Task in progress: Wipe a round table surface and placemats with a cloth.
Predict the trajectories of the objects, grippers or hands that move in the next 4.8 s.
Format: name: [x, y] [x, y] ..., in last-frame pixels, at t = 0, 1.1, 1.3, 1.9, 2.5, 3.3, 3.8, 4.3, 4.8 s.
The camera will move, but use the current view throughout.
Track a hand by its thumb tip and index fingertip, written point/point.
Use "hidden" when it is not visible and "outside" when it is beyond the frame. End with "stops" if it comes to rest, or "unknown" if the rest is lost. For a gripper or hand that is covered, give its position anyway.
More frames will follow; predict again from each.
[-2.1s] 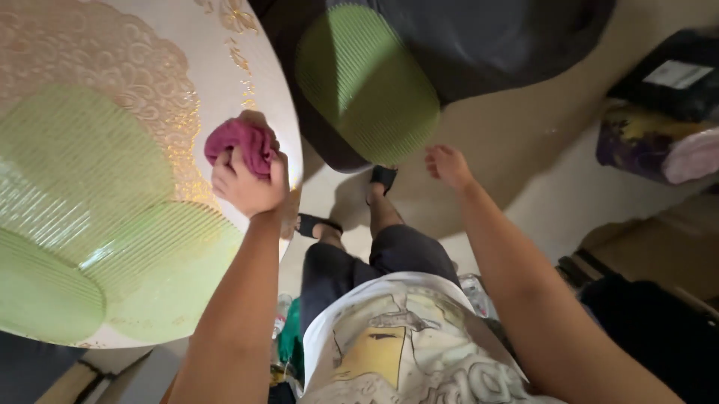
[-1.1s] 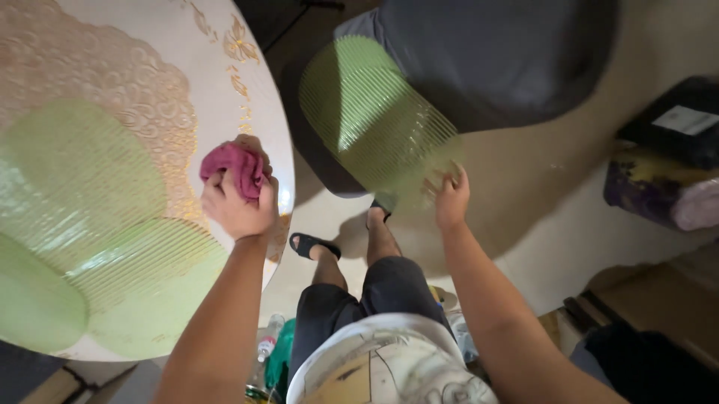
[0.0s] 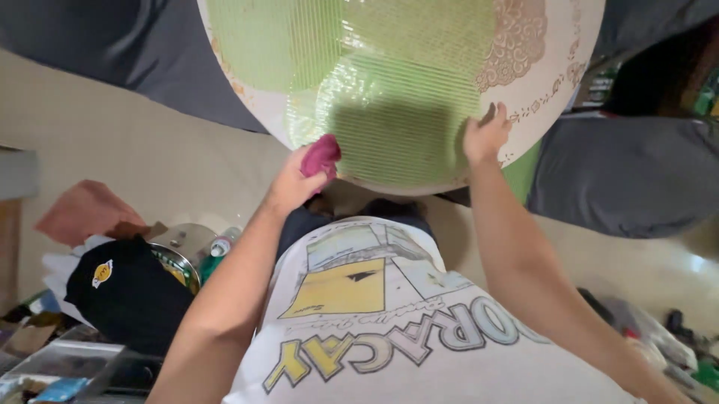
magenta cloth: [321, 157] [375, 112] [399, 114] [360, 76] [501, 34] [379, 116] [401, 119] [495, 84] [503, 65]
green ribbed placemat: [399, 118] [394, 94] [394, 94] [394, 94] [394, 94] [394, 94] [394, 94] [399, 74] [391, 73]
left hand: [326, 172]/[329, 150] [354, 105]/[373, 94] [352, 120]/[334, 81] [357, 146]/[335, 85] [363, 149]/[337, 90] [358, 149]/[337, 88] [365, 146]/[341, 85] [371, 132]/[337, 78] [370, 149]/[339, 82]
right hand: [469, 117]/[493, 101] [372, 107]/[378, 90] [409, 97]/[409, 89] [350, 99]/[349, 70] [487, 33]/[498, 16] [374, 122]/[370, 116] [411, 114]/[409, 110] [492, 92]/[498, 79] [488, 58]/[496, 50]

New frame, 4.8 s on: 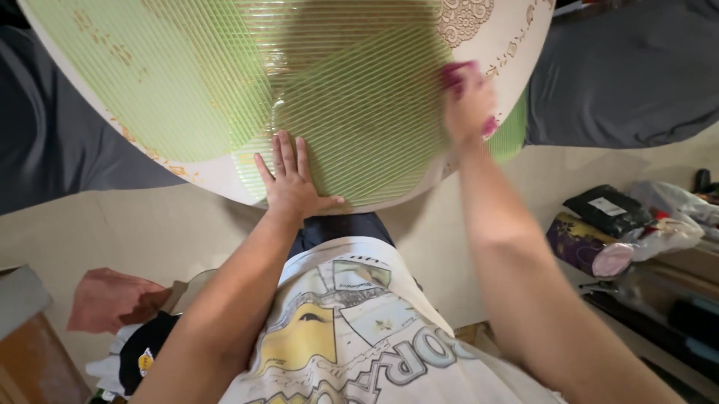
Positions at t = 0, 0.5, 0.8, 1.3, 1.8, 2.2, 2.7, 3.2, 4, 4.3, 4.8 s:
magenta cloth: [464, 90] [426, 93] [339, 151] [359, 66] [338, 87] [419, 46] [431, 51] [378, 114] [471, 96] [343, 166] [501, 117]
left hand: [344, 202]/[296, 137] [342, 197]/[296, 141] [334, 192]/[294, 139] [339, 193]/[293, 138] [341, 193]/[295, 139] [339, 195]/[295, 137] [338, 191]/[294, 133] [339, 194]/[296, 136] [340, 193]/[294, 135] [335, 191]/[296, 135] [346, 186]/[302, 138]
right hand: [448, 85]/[454, 75] [416, 95]/[416, 93] [323, 171]/[318, 163] [350, 70]/[356, 50] [331, 84]/[327, 78] [407, 47]/[410, 27] [411, 53]/[411, 27] [360, 124]/[368, 109] [458, 96]/[470, 77] [335, 182]/[326, 170] [543, 99]/[531, 86]

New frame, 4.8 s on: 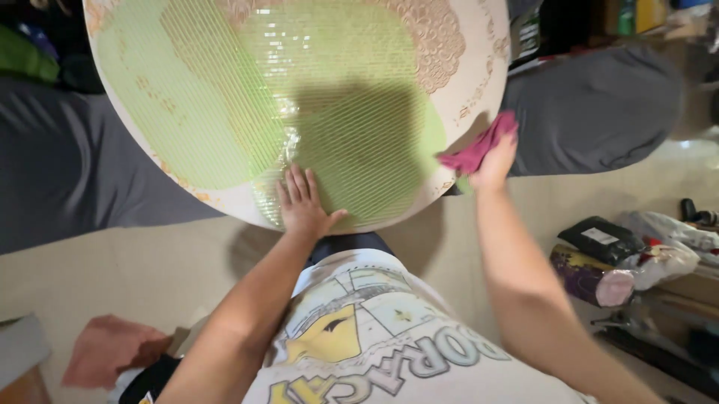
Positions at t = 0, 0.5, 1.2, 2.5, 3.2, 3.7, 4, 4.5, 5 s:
magenta cloth: [480, 147] [441, 221] [425, 197] [332, 155] [426, 149] [438, 177] [484, 182] [450, 179] [345, 203]
green ribbed placemat: [362, 157] [382, 150] [362, 177] [360, 171] [360, 171] [364, 172] [362, 171] [344, 175] [352, 159]
left hand: [346, 211]/[307, 168] [352, 186]/[360, 154] [341, 226]/[315, 162] [342, 232]/[310, 165] [344, 231]/[315, 163] [334, 245]/[336, 185] [330, 222]/[339, 208] [298, 191]/[282, 181] [334, 230]/[292, 172]
right hand: [512, 130]/[502, 120] [459, 208]/[455, 203] [426, 191]/[432, 180] [321, 161]/[321, 152] [421, 156]/[416, 152] [469, 155]/[454, 143] [510, 167]/[496, 157] [471, 164]/[463, 154] [336, 211]/[340, 195]

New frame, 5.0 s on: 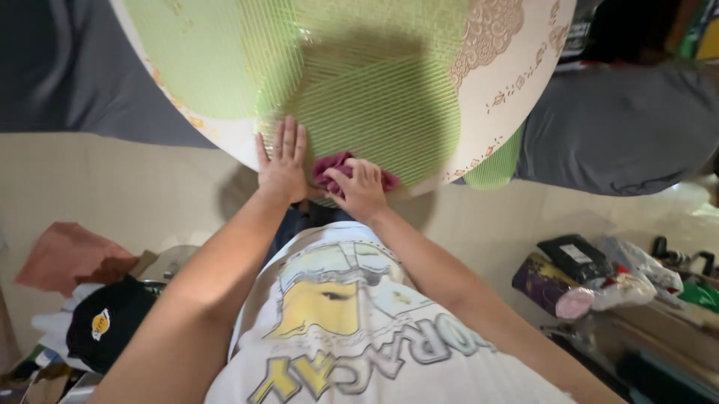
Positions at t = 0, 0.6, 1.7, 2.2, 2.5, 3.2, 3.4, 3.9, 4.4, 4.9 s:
magenta cloth: [346, 173] [348, 162] [330, 124] [345, 135] [446, 100] [490, 145] [452, 189] [447, 196] [358, 160] [368, 142]
green ribbed placemat: [366, 129] [366, 129] [366, 129] [366, 129] [366, 129] [367, 124] [381, 103] [382, 148] [392, 140] [392, 140]
left hand: [328, 200]/[297, 126] [331, 196]/[298, 126] [330, 206]/[300, 131] [329, 204]/[300, 131] [330, 204]/[300, 129] [332, 202]/[297, 130] [364, 193]/[330, 149] [345, 167]/[332, 121] [341, 204]/[325, 135] [346, 207]/[324, 139]
right hand: [335, 179]/[343, 163] [342, 159]/[344, 150] [312, 137]/[313, 122] [336, 146]/[335, 134] [425, 113]/[421, 106] [510, 133]/[509, 124] [479, 177]/[470, 163] [460, 185]/[459, 179] [342, 183]/[344, 158] [347, 152]/[344, 134]

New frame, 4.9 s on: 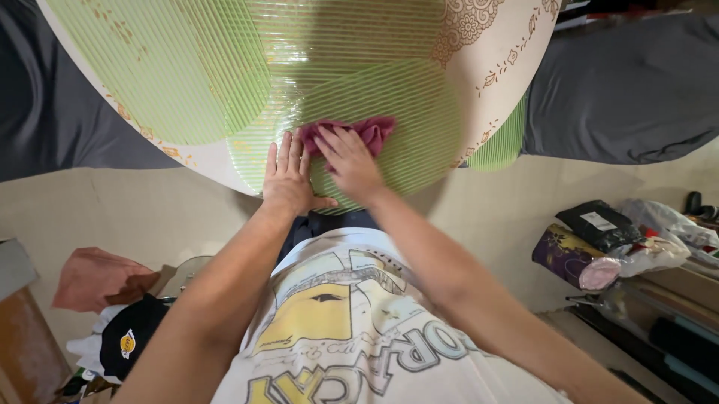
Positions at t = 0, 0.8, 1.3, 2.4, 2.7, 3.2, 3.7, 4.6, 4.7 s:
magenta cloth: [351, 135] [438, 140] [399, 132] [509, 165] [522, 183] [442, 162] [336, 136] [301, 103] [312, 128]
green ribbed placemat: [371, 135] [371, 135] [371, 135] [370, 147] [376, 155] [338, 122] [356, 120] stops
left hand: [337, 205]/[304, 136] [340, 203]/[305, 133] [341, 203]/[304, 134] [315, 213]/[324, 168] [305, 191]/[314, 177] [310, 168]/[258, 130] [322, 190]/[276, 141] [327, 198]/[282, 147] [324, 198]/[281, 145]
right hand: [329, 148]/[323, 129] [432, 146]/[442, 126] [363, 173]/[355, 162] [543, 165]/[542, 145] [552, 182]/[544, 161] [472, 147]/[467, 137] [341, 164]/[333, 148] [314, 136]/[302, 119] [329, 149]/[314, 136]

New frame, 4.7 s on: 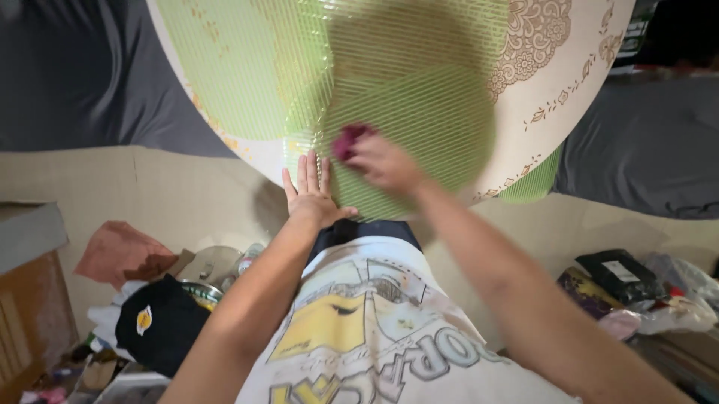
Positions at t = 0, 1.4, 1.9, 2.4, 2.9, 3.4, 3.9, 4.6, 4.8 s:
magenta cloth: [354, 145] [502, 171] [439, 179] [445, 110] [420, 181] [487, 210] [499, 285] [521, 265] [530, 258]
green ribbed placemat: [401, 143] [429, 119] [404, 151] [398, 154] [398, 154] [399, 157] [397, 156] [442, 140] [462, 117]
left hand: [355, 211]/[322, 157] [415, 219]/[390, 187] [367, 189]/[354, 133] [368, 204]/[353, 135] [369, 205]/[354, 135] [374, 205]/[356, 136] [375, 198]/[357, 130] [415, 159]/[408, 128] [452, 185]/[408, 145]
right hand: [367, 167]/[354, 153] [532, 171]/[535, 158] [464, 176]/[466, 165] [427, 139]/[432, 119] [427, 202]/[423, 194] [520, 207]/[512, 188] [524, 280]/[513, 272] [547, 261]/[534, 253] [554, 253]/[540, 255]

